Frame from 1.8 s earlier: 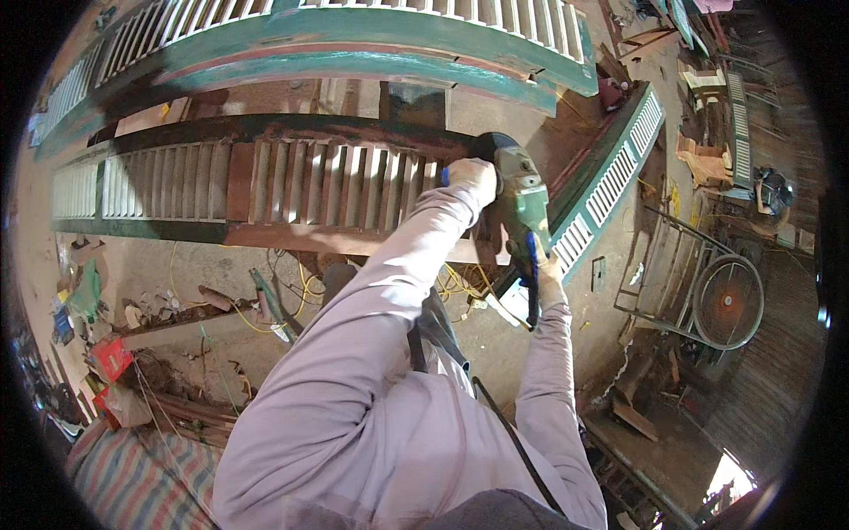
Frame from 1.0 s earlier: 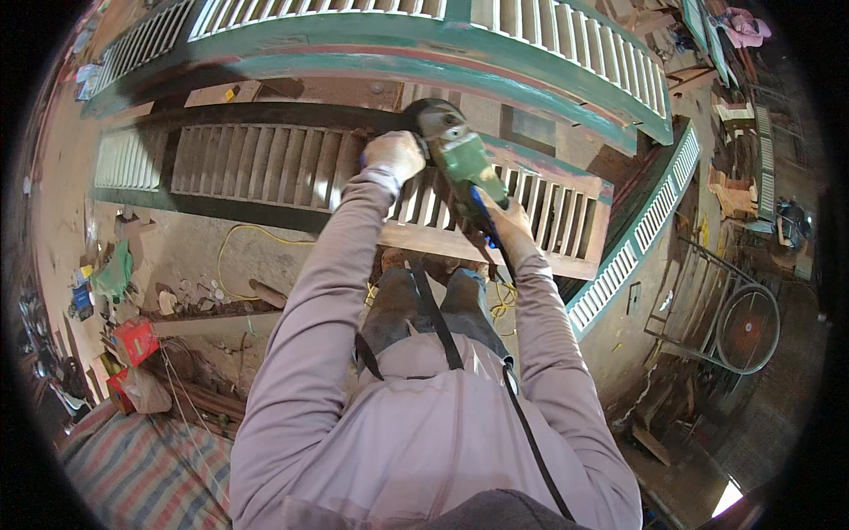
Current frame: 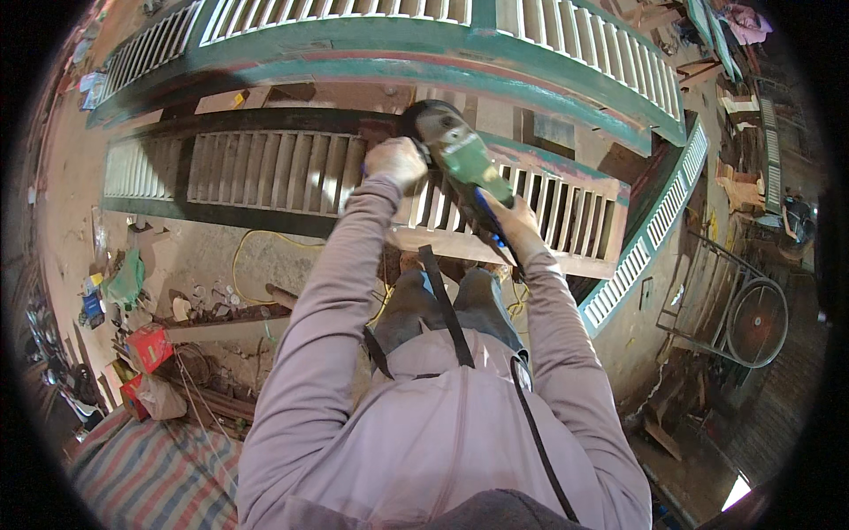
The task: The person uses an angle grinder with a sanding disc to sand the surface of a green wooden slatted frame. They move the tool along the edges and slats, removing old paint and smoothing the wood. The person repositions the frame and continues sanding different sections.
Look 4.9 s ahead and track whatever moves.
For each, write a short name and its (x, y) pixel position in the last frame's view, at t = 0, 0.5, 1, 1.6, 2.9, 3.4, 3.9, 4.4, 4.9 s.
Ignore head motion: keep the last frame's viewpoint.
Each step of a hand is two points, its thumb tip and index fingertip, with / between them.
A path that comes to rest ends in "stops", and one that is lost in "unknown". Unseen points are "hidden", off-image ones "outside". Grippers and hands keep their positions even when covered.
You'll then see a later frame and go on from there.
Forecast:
green angle grinder: (463, 156) (493, 160) (575, 198) (443, 133) (498, 155) (377, 134) (497, 159) (608, 208) (635, 227)
left hand: (416, 155)/(405, 156) (448, 152)/(436, 152) (541, 180)/(533, 176) (397, 134)/(382, 135) (456, 146)/(443, 142) (343, 138)/(326, 139) (457, 150)/(438, 148) (581, 191)/(570, 185) (615, 207)/(606, 200)
right hand: (485, 196)/(506, 200) (512, 197)/(530, 209) (580, 234)/(579, 245) (460, 170)/(481, 183) (511, 197)/(519, 216) (399, 174)/(440, 172) (516, 202)/(533, 211) (612, 244)/(613, 253) (634, 260)/(627, 267)

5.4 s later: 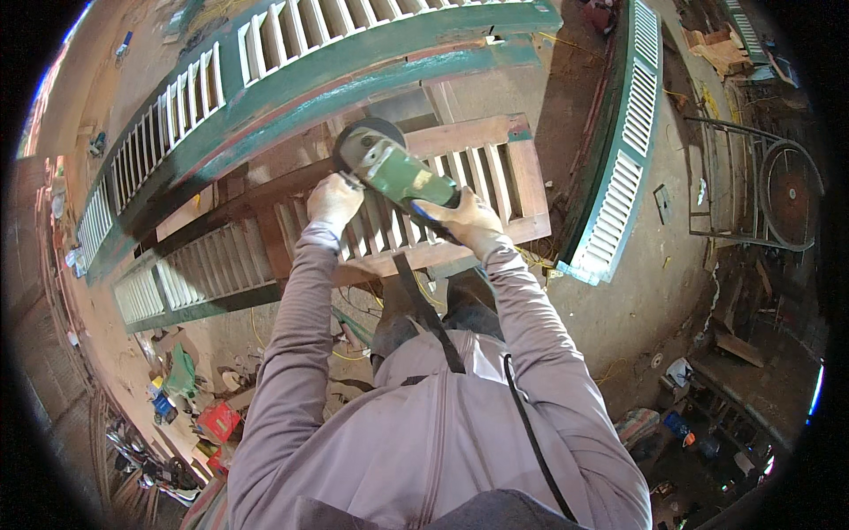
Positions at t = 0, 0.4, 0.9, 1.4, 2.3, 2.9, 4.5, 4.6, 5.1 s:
green angle grinder: (393, 170) (491, 158) (547, 186) (525, 179) (538, 208) (560, 175) (424, 176) (369, 189) (435, 183)
left hand: (357, 179)/(345, 187) (444, 166)/(431, 164) (508, 187)/(502, 184) (475, 177)/(468, 174) (494, 205)/(484, 203) (515, 169)/(506, 166) (387, 185)/(378, 186) (332, 196)/(326, 202) (387, 194)/(380, 197)
right hand: (423, 208)/(463, 198) (512, 199)/(533, 203) (560, 239)/(566, 240) (540, 224)/(555, 230) (551, 254)/(565, 253) (570, 218)/(582, 225) (456, 215)/(493, 211) (395, 225)/(437, 213) (462, 223)/(493, 215)

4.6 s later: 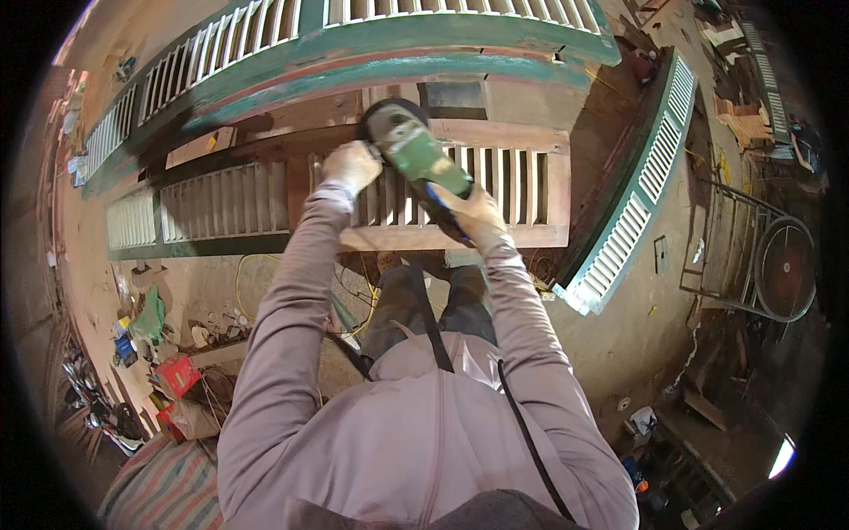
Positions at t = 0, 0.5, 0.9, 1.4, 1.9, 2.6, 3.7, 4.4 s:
green angle grinder: (413, 154) (475, 166) (543, 173) (377, 147) (310, 238) (530, 257) (369, 247) (425, 262)
left hand: (373, 153)/(363, 158) (427, 164)/(417, 167) (498, 165)/(490, 163) (338, 155)/(329, 159) (294, 253)/(282, 254) (494, 261)/(481, 257) (339, 255)/(328, 255) (391, 272)/(378, 272)
right hand: (435, 191)/(470, 194) (494, 208)/(520, 210) (553, 214)/(560, 223) (394, 178)/(434, 180) (330, 273)/(381, 241) (542, 303)/(559, 295) (389, 291)/(435, 269) (449, 305)/(480, 286)

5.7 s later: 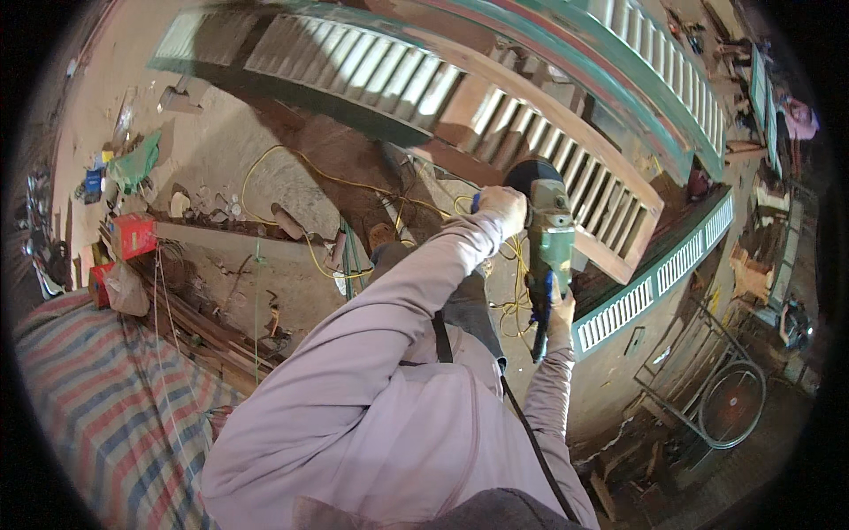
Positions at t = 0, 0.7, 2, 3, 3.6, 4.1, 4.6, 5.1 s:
green angle grinder: (549, 231) (396, 129) (461, 146) (442, 109) (468, 100) (441, 88) (433, 112) (472, 89)
left hand: (514, 212)/(506, 208) (357, 138)/(346, 135) (419, 161)/(412, 153) (406, 135)/(391, 133) (421, 114)/(417, 115) (392, 104)/(386, 105) (396, 137)/(383, 138) (431, 109)/(427, 112)
right hand: (551, 274)/(553, 280) (416, 161)/(439, 164) (495, 185)/(508, 184) (474, 136)/(494, 135) (502, 129)/(517, 136) (470, 113)/(487, 118) (462, 135)/(491, 133) (507, 114)/(518, 115)

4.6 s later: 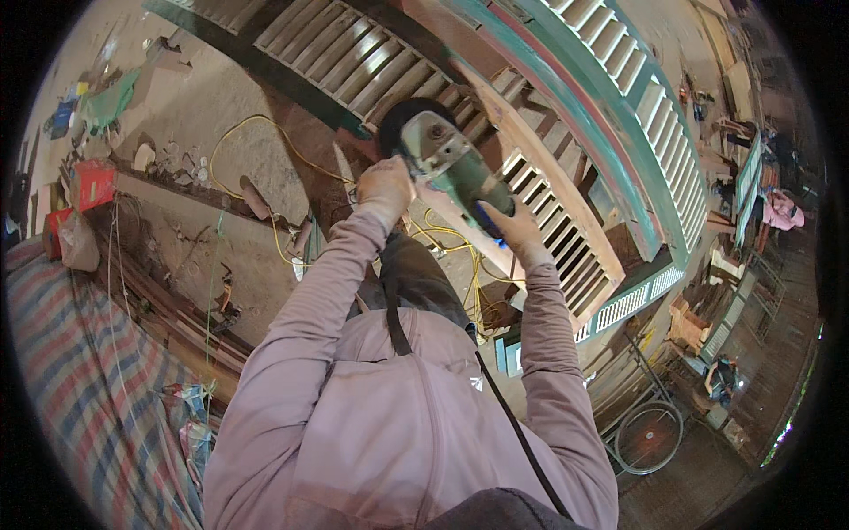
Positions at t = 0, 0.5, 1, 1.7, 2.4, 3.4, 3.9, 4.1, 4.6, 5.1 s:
green angle grinder: (454, 163) (498, 148) (487, 184) (465, 166) (447, 193) (422, 168) (460, 120) (475, 117) (487, 141) (432, 120)
left hand: (408, 177)/(393, 170) (451, 157)/(445, 156) (442, 195)/(436, 193) (423, 179)/(415, 175) (400, 201)/(397, 198) (378, 175)/(374, 173) (410, 128)/(406, 127) (428, 124)/(425, 126) (442, 138)/(441, 138) (387, 137)/(381, 136)
right hand: (480, 204)/(501, 197) (524, 188)/(530, 183) (514, 229)/(529, 219) (498, 210)/(510, 201) (469, 247)/(482, 239) (450, 219)/(465, 212) (490, 164)/(502, 163) (503, 158)/(511, 159) (509, 187)/(514, 189) (468, 158)/(486, 155)

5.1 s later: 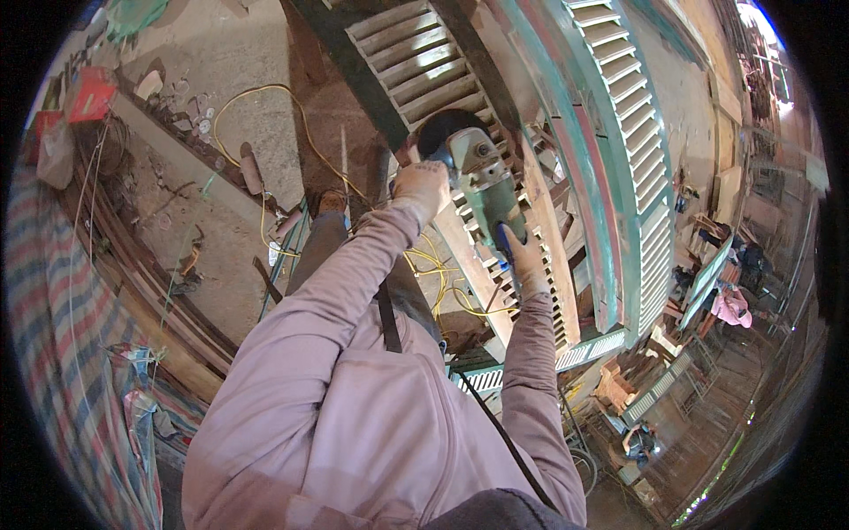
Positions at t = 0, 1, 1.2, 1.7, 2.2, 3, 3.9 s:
green angle grinder: (483, 182) (452, 160) (468, 153) (514, 139) (510, 172) (505, 140) (503, 107)
left hand: (440, 183)/(432, 178) (412, 170)/(402, 168) (423, 162)/(415, 160) (471, 142)/(465, 139) (470, 171)/(465, 169) (458, 138)/(454, 136) (459, 104)/(455, 104)
right hand: (502, 227)/(511, 223) (484, 200)/(503, 193) (498, 192)/(516, 184) (536, 184)/(541, 184) (523, 220)/(526, 218) (523, 183)/(524, 183) (527, 148)/(529, 152)

